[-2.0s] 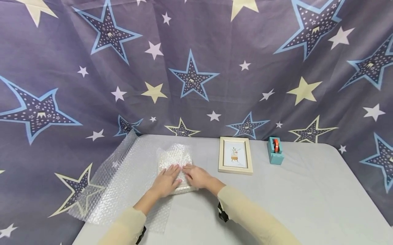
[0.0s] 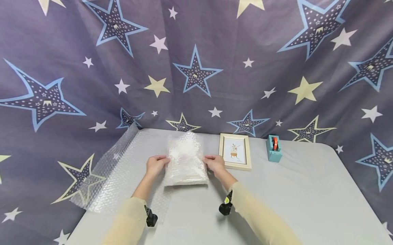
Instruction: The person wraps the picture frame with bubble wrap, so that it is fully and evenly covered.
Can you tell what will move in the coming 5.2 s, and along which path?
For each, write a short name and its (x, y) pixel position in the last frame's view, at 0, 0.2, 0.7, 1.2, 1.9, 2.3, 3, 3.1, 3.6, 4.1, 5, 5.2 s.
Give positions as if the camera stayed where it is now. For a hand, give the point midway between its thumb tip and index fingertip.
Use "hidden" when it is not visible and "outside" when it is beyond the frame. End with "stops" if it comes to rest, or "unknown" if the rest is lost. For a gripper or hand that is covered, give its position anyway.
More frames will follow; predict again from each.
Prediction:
bubble-wrapped package: (185, 163) (194, 161) (227, 165) (259, 178) (279, 198) (278, 202) (281, 204) (281, 204) (278, 202) stops
left hand: (164, 157) (173, 156) (204, 158) (235, 171) (251, 188) (251, 192) (252, 193) (251, 192) (225, 169) (181, 158) (129, 156) (118, 155)
right hand: (200, 158) (209, 157) (242, 161) (273, 174) (294, 191) (293, 195) (296, 196) (297, 195) (292, 170) (248, 158) (191, 163) (186, 164)

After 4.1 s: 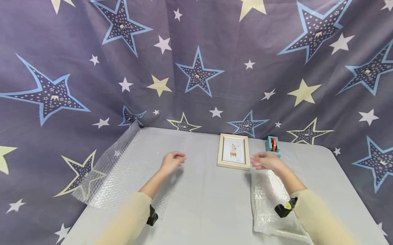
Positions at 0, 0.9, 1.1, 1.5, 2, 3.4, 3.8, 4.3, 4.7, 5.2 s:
clear bubble wrap sheet: (131, 170) (131, 170) (131, 170) (131, 170) (144, 164) (164, 151) (169, 147) (178, 151) (182, 153) (177, 157)
left hand: (181, 156) (131, 153) (120, 152) (110, 154) (108, 156) (128, 133) (136, 126) (147, 128) (152, 130) (151, 134)
right hand: (247, 158) (191, 162) (186, 162) (178, 165) (175, 168) (191, 173) (190, 176) (197, 178) stops

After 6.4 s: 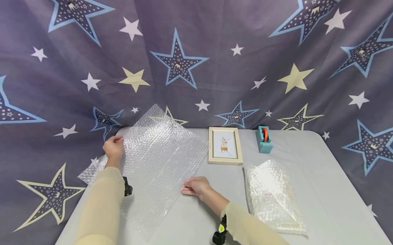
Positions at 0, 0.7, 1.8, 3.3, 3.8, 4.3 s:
clear bubble wrap sheet: (151, 164) (151, 179) stops
wooden picture frame with deer print: (225, 145) (225, 145) (225, 145) (225, 143) (226, 142) (226, 136)
left hand: (118, 138) (123, 135) (197, 139) (205, 148) (207, 145) (206, 143)
right hand: (179, 183) (197, 173) (235, 143) (233, 146) unknown

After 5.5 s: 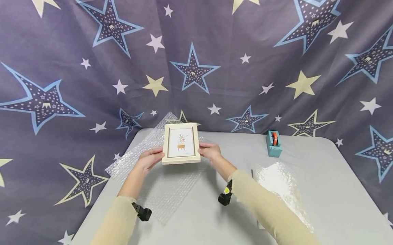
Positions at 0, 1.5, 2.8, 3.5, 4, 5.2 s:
wooden picture frame with deer print: (181, 143) (176, 161) (185, 163) stops
left hand: (161, 151) (156, 170) (165, 171) (166, 170) (166, 171) (165, 165)
right hand: (194, 147) (187, 164) (198, 168) (198, 169) (198, 169) (204, 166)

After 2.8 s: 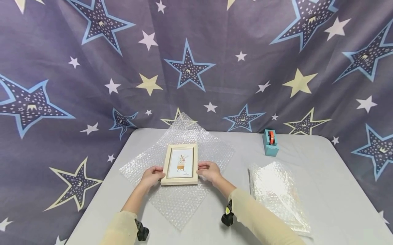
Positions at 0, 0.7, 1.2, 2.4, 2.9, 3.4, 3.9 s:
clear bubble wrap sheet: (179, 167) (179, 167) (179, 167) (179, 167) (179, 167) (168, 177) (169, 178)
right hand: (194, 169) (194, 170) (194, 169) (199, 167) (199, 192) (195, 197) (195, 193)

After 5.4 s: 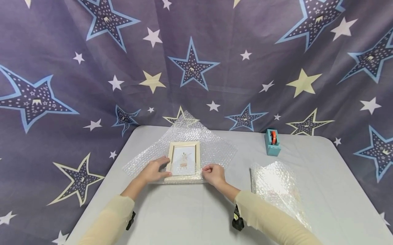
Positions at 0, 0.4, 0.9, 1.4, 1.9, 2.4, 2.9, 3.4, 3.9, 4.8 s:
left hand: (167, 165) (167, 166) (167, 166) (167, 152) (164, 130) (174, 132) (182, 128) (177, 150) (177, 165) (181, 169)
right hand: (200, 172) (193, 168) (188, 170) (188, 170) (189, 170) (189, 170) (189, 171) (188, 171) (188, 171) (192, 168)

